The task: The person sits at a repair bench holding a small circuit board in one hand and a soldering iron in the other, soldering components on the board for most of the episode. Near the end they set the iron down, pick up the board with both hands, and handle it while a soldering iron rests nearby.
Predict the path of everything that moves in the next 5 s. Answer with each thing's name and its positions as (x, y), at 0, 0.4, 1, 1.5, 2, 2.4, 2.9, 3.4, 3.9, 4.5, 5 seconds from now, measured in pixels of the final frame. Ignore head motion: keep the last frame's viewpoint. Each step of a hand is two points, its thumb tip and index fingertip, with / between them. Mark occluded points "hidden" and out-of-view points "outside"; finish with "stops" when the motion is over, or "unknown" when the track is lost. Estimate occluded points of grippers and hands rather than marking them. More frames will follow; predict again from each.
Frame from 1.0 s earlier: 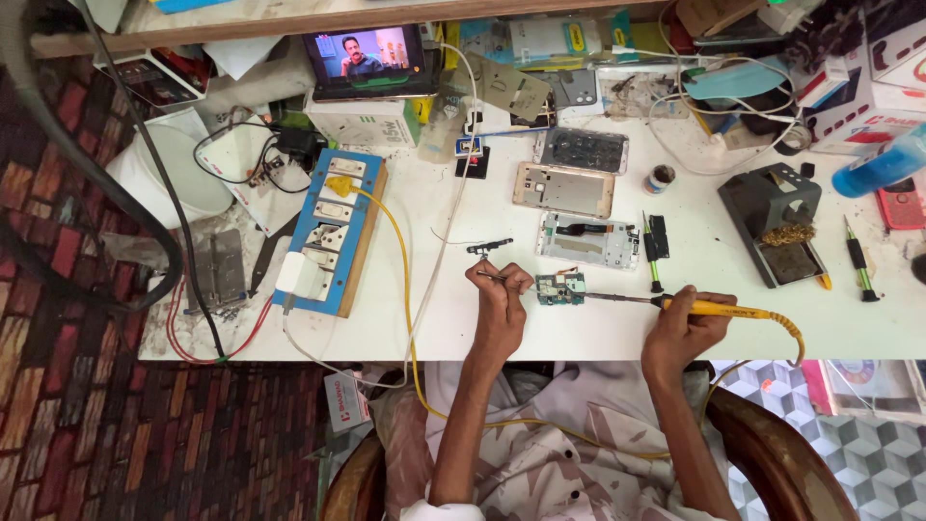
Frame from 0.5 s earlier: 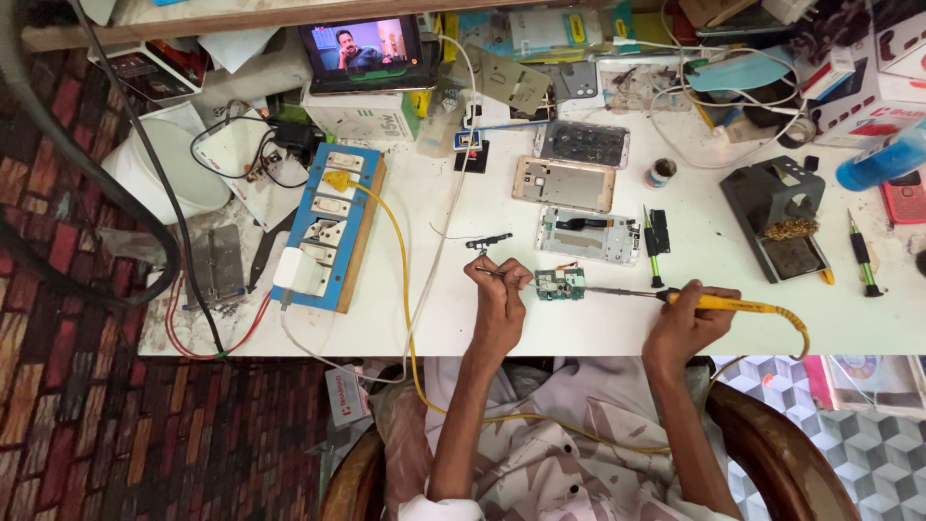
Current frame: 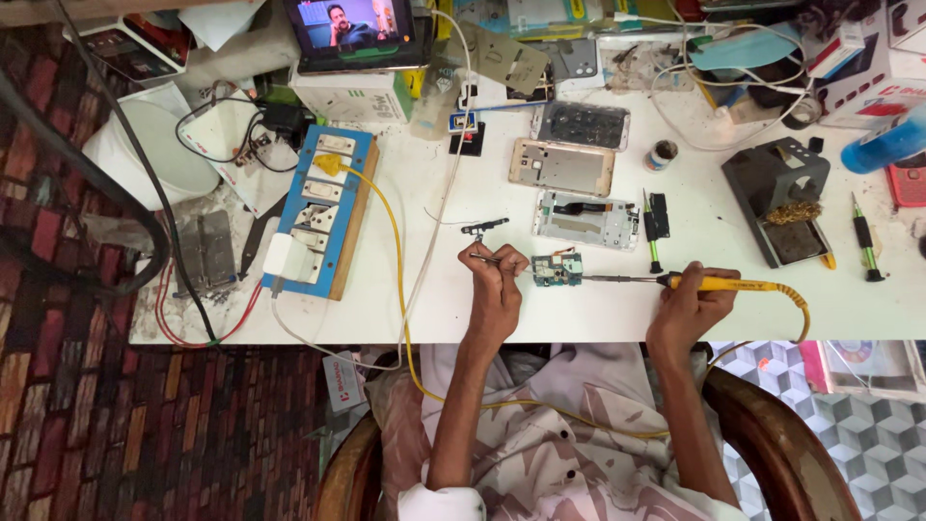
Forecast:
yellow soldering iron: (700, 282) (706, 289) (797, 306) (920, 225) (875, 201) (865, 209) stops
small green circuit board: (557, 269) (556, 267) (556, 267) (557, 267) (557, 268) (555, 271) (562, 275) (577, 265) (657, 227) (646, 245) (623, 264)
metal tweezers: (495, 262) (503, 266) hidden hidden hidden hidden hidden hidden hidden (559, 260) (575, 257)
left hand: (507, 257)/(495, 260) (494, 248)/(482, 247) (539, 277)/(519, 251) (543, 288)/(526, 255) (546, 289)/(523, 253) (545, 295)/(522, 252) (542, 296)/(532, 261) (544, 278)/(546, 234) (533, 251)/(550, 239) (528, 264)/(547, 247) (563, 263)/(573, 250)
right hand: (696, 265)/(702, 273) (718, 272)/(716, 282) (826, 294)/(807, 303) outside (913, 187)/(876, 201) (857, 201)/(848, 210) (664, 273)/(667, 249) (604, 270)/(598, 266) (678, 248)/(668, 248) (671, 260)/(661, 258) (648, 276)/(639, 273)

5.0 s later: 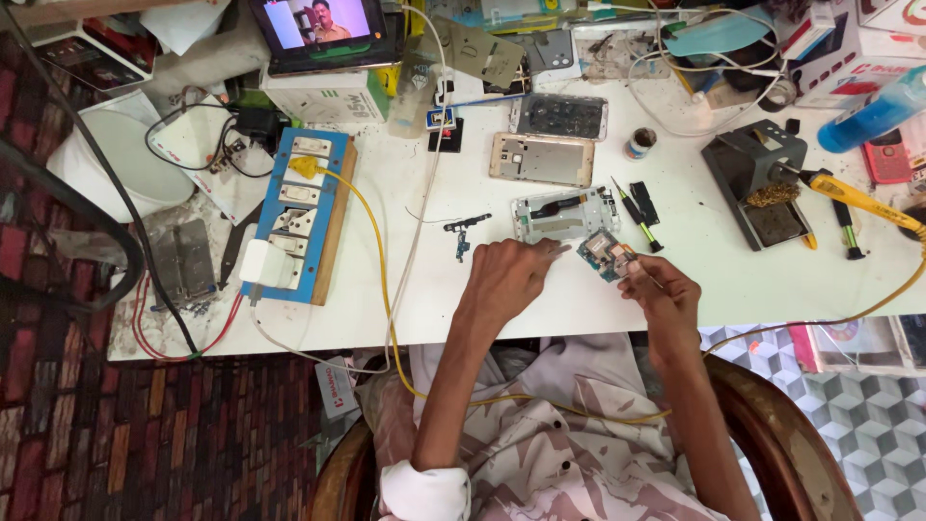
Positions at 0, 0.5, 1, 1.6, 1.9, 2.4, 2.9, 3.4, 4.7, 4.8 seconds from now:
yellow soldering iron: (841, 191) (841, 191) (841, 191) (841, 191) (841, 191) (841, 191) (841, 191) (841, 191) (849, 201) (877, 189)
small green circuit board: (606, 256) (587, 271) (579, 280) (583, 273) (559, 280) stops
metal tweezers: (557, 252) (541, 255) (539, 265) (501, 269) (478, 287) (477, 279) (505, 274) (507, 271) (510, 278) (510, 283)
left hand: (545, 258)/(555, 244) (566, 266)/(559, 262) (559, 278)/(549, 267) (528, 277)/(519, 260) (495, 275)/(498, 263) (473, 272)/(462, 248) (494, 263)/(508, 250) (503, 260)/(514, 247) (506, 265)/(514, 257) (505, 268)/(512, 259)
right hand: (631, 267)/(622, 264) (613, 281)/(606, 271) (606, 282)/(599, 273) (606, 296)/(602, 288) (579, 309)/(568, 293) (578, 312)/(577, 291) (629, 304)/(640, 291) (869, 224)/(907, 218) (872, 203)/(872, 204) (920, 185)/(877, 201)

